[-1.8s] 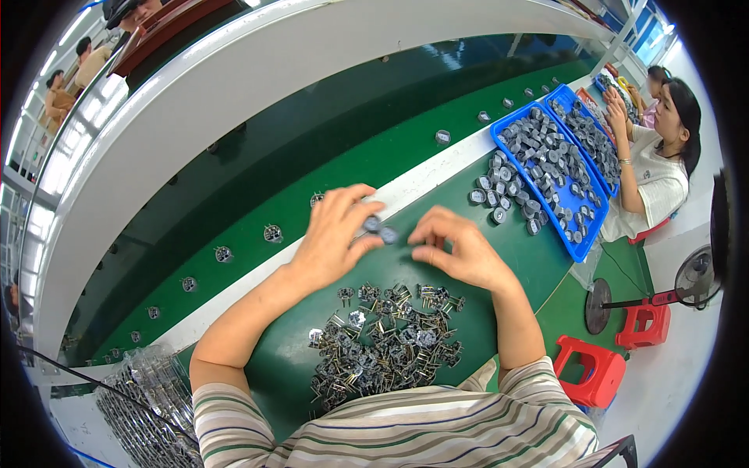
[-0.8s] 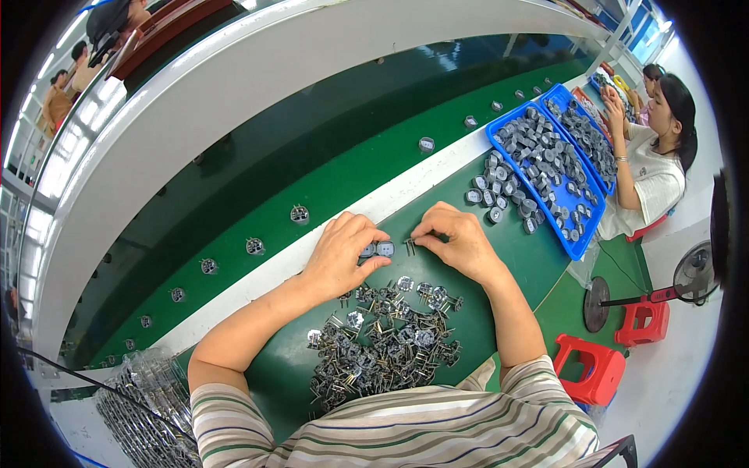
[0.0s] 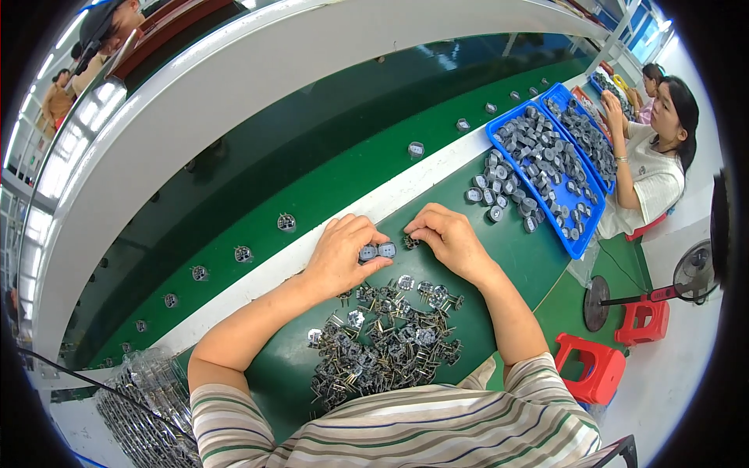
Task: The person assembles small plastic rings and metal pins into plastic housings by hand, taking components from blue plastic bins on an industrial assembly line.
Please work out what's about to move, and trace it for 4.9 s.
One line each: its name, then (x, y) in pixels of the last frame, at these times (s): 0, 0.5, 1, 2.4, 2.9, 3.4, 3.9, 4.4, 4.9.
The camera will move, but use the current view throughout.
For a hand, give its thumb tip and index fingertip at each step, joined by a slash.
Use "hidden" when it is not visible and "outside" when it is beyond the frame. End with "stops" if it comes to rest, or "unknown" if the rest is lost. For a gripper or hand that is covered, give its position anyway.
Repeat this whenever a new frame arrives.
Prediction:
grey plastic housing: (386, 249) (381, 251) (383, 251) (290, 214) stops
grey plastic housing: (367, 252) (368, 252) hidden (376, 247) (377, 247) stops
metal pin insert: (410, 242) (381, 250) (383, 250) (290, 213) stops
metal pin insert: hidden hidden hidden (408, 227) (411, 227) (420, 226) (422, 215) (415, 236) (409, 240)
right hand: (409, 237)/(411, 230) (394, 246)/(395, 239) (399, 255)/(402, 242) (410, 234)/(418, 230) (419, 229)/(426, 224) (426, 232)/(420, 222) (420, 224)/(437, 224) (431, 231)/(426, 227) (416, 239)/(419, 235)

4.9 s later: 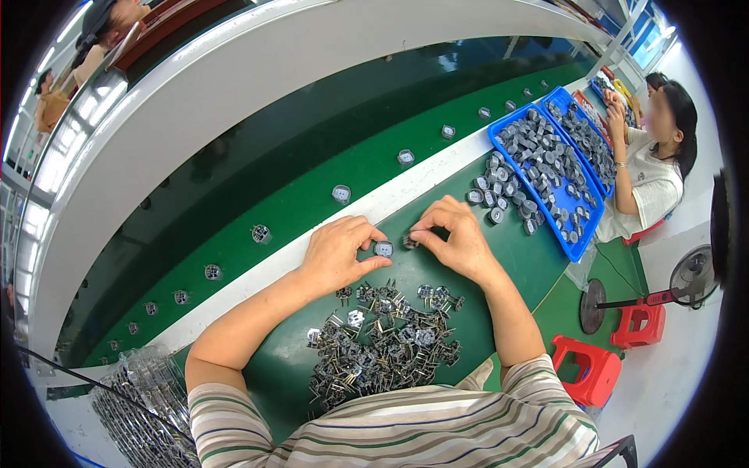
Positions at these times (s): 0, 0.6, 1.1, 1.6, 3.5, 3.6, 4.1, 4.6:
grey plastic housing: (383, 248) (377, 247) (374, 249) (292, 194) (160, 308) stops
grey plastic housing: (341, 193) (341, 193) (341, 193) (341, 193) (376, 250) (382, 248) (359, 256) (254, 206)
grey plastic housing: (405, 157) (405, 157) (405, 157) (405, 157) (405, 157) (405, 157) (405, 157) (328, 193)
metal pin insert: (410, 240) (377, 246) (374, 246) (292, 193) (160, 307) stops
metal pin insert: hidden hidden hidden hidden (403, 244) (388, 243) (357, 255) (240, 208)
left hand: (388, 265)/(379, 244) (387, 265)/(377, 243) (387, 263)/(377, 243) (299, 207)/(291, 191) (385, 262)/(379, 243) (383, 262)/(375, 242) (385, 260)/(380, 241) (304, 205)/(295, 191)
right hand: (416, 239)/(419, 235) (388, 245)/(394, 240) (391, 248)/(396, 241) (398, 297)/(396, 284) (408, 244)/(406, 237) (393, 236)/(394, 232) (387, 248)/(389, 239) (395, 238)/(393, 217)

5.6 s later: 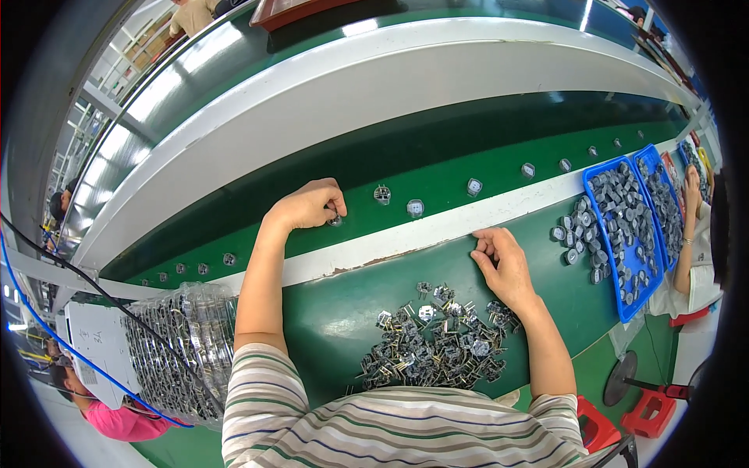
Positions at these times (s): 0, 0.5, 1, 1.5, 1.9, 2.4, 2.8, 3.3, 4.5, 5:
grey plastic housing: (335, 219) (326, 222) (256, 246) stops
grey plastic housing: (414, 208) (414, 208) (431, 216) (484, 246) (477, 246) (478, 245) (476, 245) (475, 245) (475, 257) (473, 258)
metal pin insert: hidden hidden hidden (452, 289) (444, 296) (482, 250) (474, 269) (470, 269) (469, 257) (470, 256)
left hand: (332, 217)/(340, 214) (317, 219)/(325, 214) (398, 216)/(402, 200) (460, 257)/(466, 235) (464, 254)/(469, 235) (463, 255)/(466, 237) (465, 256)/(466, 238) (466, 257)/(467, 237) (468, 269)/(467, 250) (467, 270)/(465, 251)
right hand: (476, 255)/(478, 236) (455, 308)/(450, 288) (444, 288)/(443, 283) (470, 273)/(469, 267) (455, 299)/(451, 288) (491, 252)/(494, 245) (481, 270)/(482, 264) (463, 278)/(469, 248) (479, 256)/(484, 250) (481, 253)/(485, 247)

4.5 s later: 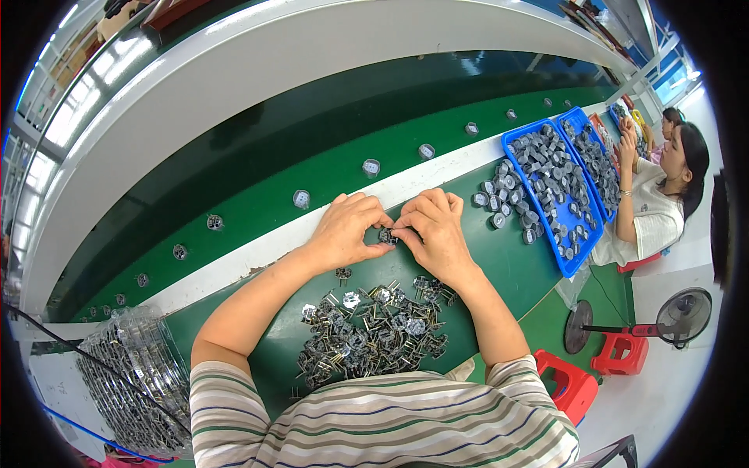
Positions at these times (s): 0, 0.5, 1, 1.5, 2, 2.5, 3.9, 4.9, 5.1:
grey plastic housing: (386, 235) (386, 236) (382, 238) (378, 242) (375, 244) (378, 246) (249, 196) (205, 227) (205, 227)
grey plastic housing: (301, 199) (301, 199) (301, 199) (301, 199) (301, 199) (301, 199) (301, 199) (365, 237) (364, 241)
metal pin insert: (387, 235) (387, 235) (385, 237) (383, 241) (380, 244) (384, 244) (249, 195) (204, 226) (204, 226)
metal pin insert: hidden hidden hidden hidden hidden hidden (412, 235) (419, 261) (413, 251)
left hand: (389, 248)/(384, 229) (388, 249)/(383, 230) (391, 252)/(386, 233) (396, 254)/(390, 234) (395, 258)/(401, 239) (396, 259)/(395, 238) (260, 203)/(247, 193) (375, 252)/(371, 222) (371, 253)/(365, 228)
right hand: (398, 234)/(402, 226) (400, 229)/(402, 223) (400, 235)/(402, 227) (402, 239)/(406, 232) (405, 241)/(408, 237) (410, 239)/(415, 233) (424, 215)/(429, 211) (412, 240)/(411, 225) (413, 241)/(417, 220)

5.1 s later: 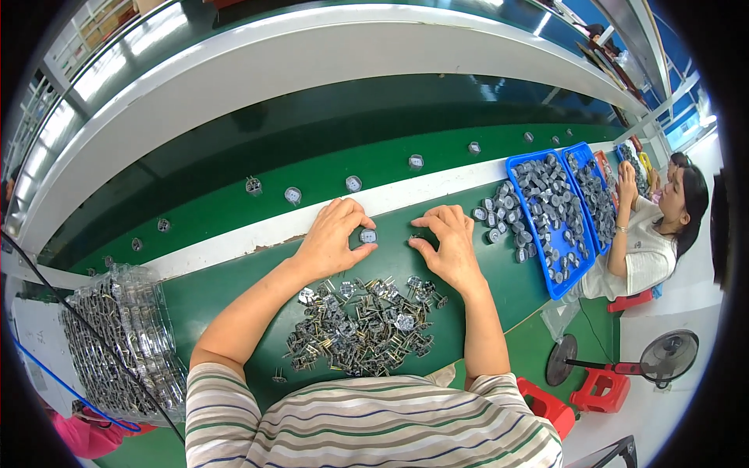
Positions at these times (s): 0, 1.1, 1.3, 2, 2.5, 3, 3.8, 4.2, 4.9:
grey plastic housing: (367, 236) (362, 240) (356, 240) (291, 175) (263, 173) stops
grey plastic housing: (293, 195) (293, 195) (293, 195) (305, 211) (313, 222) (361, 237) (328, 183) (282, 176) (282, 176)
grey plastic housing: (353, 184) (353, 184) (353, 184) (353, 184) (353, 184) (353, 184) hidden hidden (382, 213)
metal pin insert: (415, 238) (353, 239) (351, 239) (290, 174) (263, 172) stops
metal pin insert: hidden hidden hidden (353, 256) (368, 256) (364, 236) (328, 182) (282, 174) (282, 174)
left hand: (372, 249)/(370, 225) (376, 255)/(372, 233) (375, 252)/(372, 232) (293, 180)/(289, 162) (333, 224)/(332, 209) (369, 254)/(366, 231) (338, 200)/(334, 185) (302, 195)/(303, 174) (389, 246)/(392, 230)
right hand: (413, 244)/(420, 225) (380, 237)/(384, 232) (381, 238)/(384, 231) (367, 250)/(363, 244) (375, 248)/(376, 245) (376, 236)/(378, 232) (439, 299)/(433, 258) (429, 308)/(424, 274) (428, 236)/(430, 235)

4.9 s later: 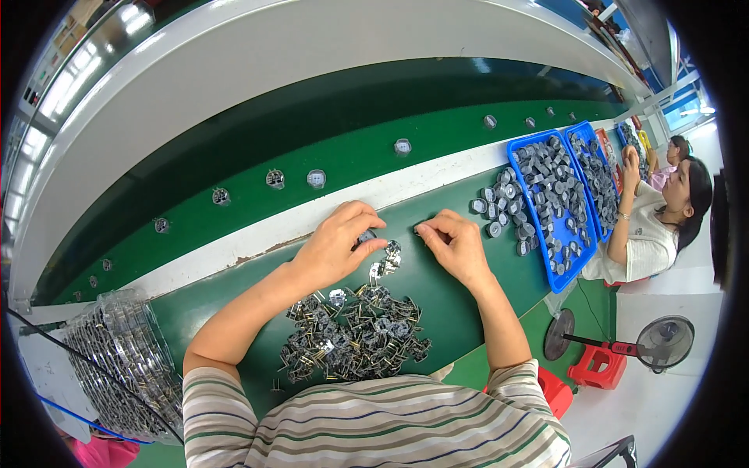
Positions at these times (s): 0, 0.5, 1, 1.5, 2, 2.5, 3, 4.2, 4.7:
grey plastic housing: (366, 238) (366, 237) (367, 239) (365, 240) (366, 240) (365, 240) (310, 178) (284, 187) (284, 187)
grey plastic housing: (316, 178) (316, 178) (316, 178) (316, 178) (316, 178) (316, 178) hidden (390, 226) (385, 227)
metal pin insert: (418, 229) (420, 229) (395, 235) (368, 238) (370, 240) (369, 239) (312, 176) (284, 186) (284, 186)
metal pin insert: hidden hidden hidden hidden hidden hidden (392, 257) (391, 230) (387, 230)
left hand: (379, 245)/(382, 228) (375, 254)/(371, 231) (378, 255)/(373, 230) (377, 254)/(373, 232) (379, 256)/(374, 234) (377, 252)/(373, 231) (313, 187)/(308, 163) (387, 244)/(387, 219) (388, 245)/(387, 221)
right hand: (422, 231)/(424, 229) (428, 245)/(431, 224) (406, 231)/(408, 223) (384, 240)/(387, 234) (387, 237)/(394, 233) (391, 241)/(390, 232) (399, 255)/(395, 245) (401, 228)/(406, 223) (394, 226)/(400, 221)

